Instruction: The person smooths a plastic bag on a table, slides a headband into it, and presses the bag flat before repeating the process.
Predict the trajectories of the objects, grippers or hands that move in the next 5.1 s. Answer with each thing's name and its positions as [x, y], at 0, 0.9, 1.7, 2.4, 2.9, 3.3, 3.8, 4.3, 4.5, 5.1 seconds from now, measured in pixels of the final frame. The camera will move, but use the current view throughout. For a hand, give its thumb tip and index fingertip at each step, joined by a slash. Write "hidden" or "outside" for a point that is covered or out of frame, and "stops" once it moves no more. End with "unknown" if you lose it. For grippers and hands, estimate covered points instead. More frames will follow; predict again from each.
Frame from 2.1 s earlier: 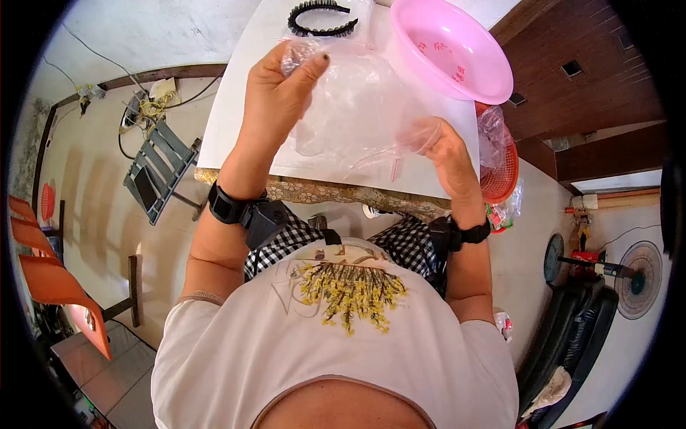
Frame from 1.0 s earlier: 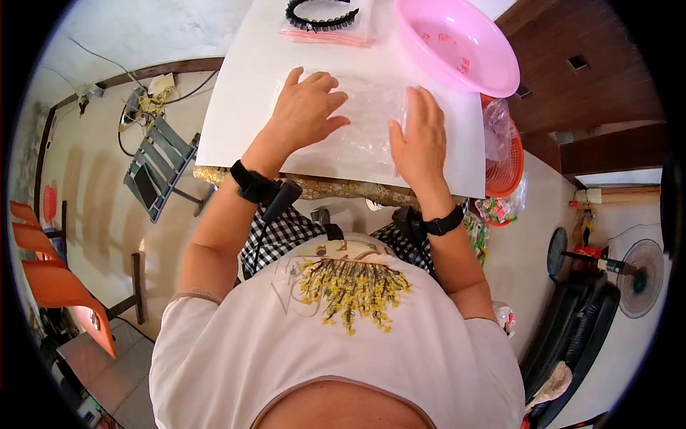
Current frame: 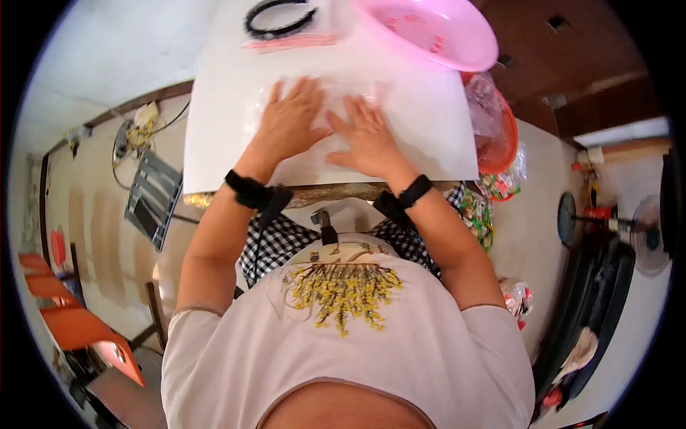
clear zip bag: hidden [477, 119] [496, 128] [369, 110] [315, 112] [321, 124] stops
clear zip bag: hidden hidden hidden hidden hidden hidden hidden hidden [471, 118] [519, 117]
left hand: [321, 130]/[320, 94] [323, 139]/[323, 93] [319, 131]/[320, 92] [272, 77]/[293, 81] [249, 82]/[254, 85] [312, 125]/[316, 106] [316, 148]/[315, 111] stops
right hand: [329, 157]/[332, 112] [492, 122]/[496, 122] [541, 122]/[539, 124] [454, 86]/[444, 87] [381, 89]/[385, 93] [363, 112]/[374, 91] [350, 147]/[350, 116] [490, 129]/[488, 129] [477, 139]/[475, 136] [541, 120]/[548, 114]

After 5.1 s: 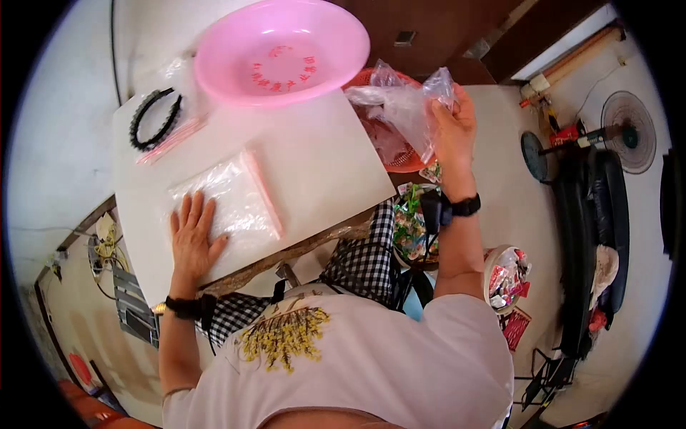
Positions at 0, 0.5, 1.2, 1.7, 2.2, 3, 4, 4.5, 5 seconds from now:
clear zip bag: [407, 109] [230, 206] [218, 221] [195, 213] [210, 216] [218, 211] stops
clear zip bag: hidden hidden hidden hidden hidden hidden [394, 121] [398, 121] [343, 129]
left hand: [223, 237]/[208, 201] [164, 232]/[169, 225] [158, 231]/[162, 213] [126, 226]/[131, 221] [154, 227]/[157, 236] [214, 228]/[198, 201] [255, 226]/[242, 187] [255, 225]/[243, 187] [252, 226]/[228, 181]
right hand: [436, 100]/[443, 87] [274, 157]/[264, 150] [238, 169]/[236, 173] [231, 185]/[236, 188] [236, 181]/[240, 173] [231, 238]/[212, 199] [411, 125]/[412, 126] [416, 119]/[415, 118] [389, 146]/[385, 130]

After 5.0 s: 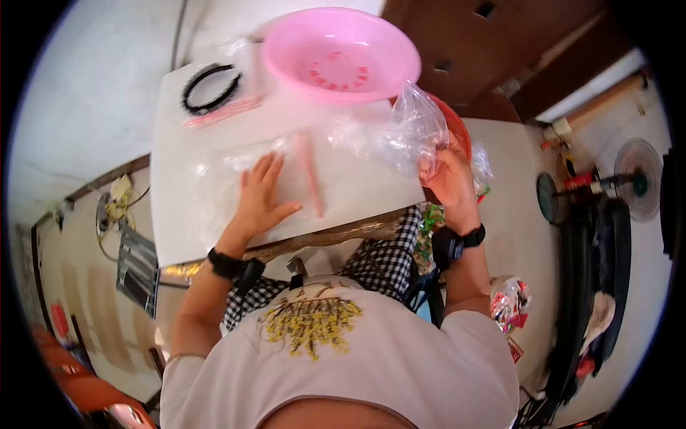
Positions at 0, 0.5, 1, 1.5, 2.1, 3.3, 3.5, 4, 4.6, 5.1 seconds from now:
clear zip bag: [399, 131] [258, 175] [241, 197] [224, 148] [243, 126] [252, 180] [246, 192] [253, 193] [253, 193] hidden
clear zip bag: [359, 137] [210, 210] [219, 212] [208, 203] [181, 277] [154, 258] [160, 215] [218, 184] [222, 194] [206, 199]
left hand: [295, 204]/[282, 157] [196, 189]/[197, 187] [205, 194]/[205, 172] [208, 185]/[206, 175] [174, 216]/[181, 204] [181, 206]/[178, 188] [210, 183]/[211, 162] [234, 215]/[228, 170] [212, 177]/[202, 162] [170, 160]/[192, 157]
right hand: [434, 152]/[433, 137] [340, 175]/[331, 162] [280, 160]/[279, 160] [296, 133]/[285, 142] [320, 120]/[307, 129] [280, 154]/[299, 129] [268, 171]/[276, 126] [270, 218]/[261, 165] [269, 216]/[262, 167] [226, 188]/[226, 181]

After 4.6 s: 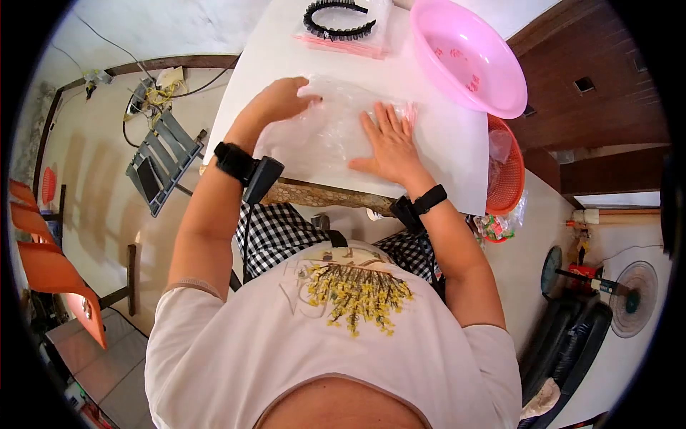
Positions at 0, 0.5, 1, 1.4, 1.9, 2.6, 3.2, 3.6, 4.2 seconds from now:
clear zip bag: [313, 120] [327, 114] [334, 119] [334, 124] [336, 91] [347, 123] [350, 123] [354, 122] [379, 79]
left hand: [315, 99]/[307, 81] [317, 55]/[335, 66] [304, 70]/[314, 70] [339, 105]/[318, 60] [292, 29]/[309, 29] [335, 93]/[337, 72] [348, 141]/[349, 96] [350, 149]/[355, 106] [346, 106]/[342, 51]
right hand: [353, 164]/[367, 115] [363, 115]/[356, 109] [391, 108]/[392, 113] [382, 123]/[384, 111] [407, 120]/[405, 111] [385, 118]/[398, 92] [357, 152]/[365, 115] [402, 103]/[417, 93] [431, 48]/[425, 47]

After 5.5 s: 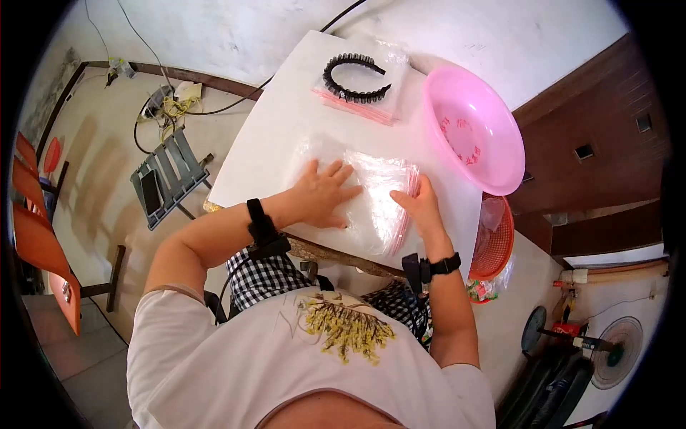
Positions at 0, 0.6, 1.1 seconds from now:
left hand: [341, 223]/[358, 187] [337, 221]/[359, 188] [324, 217]/[359, 198]
right hand: [391, 191]/[402, 182] [399, 188]/[401, 178] [406, 190]/[394, 186]

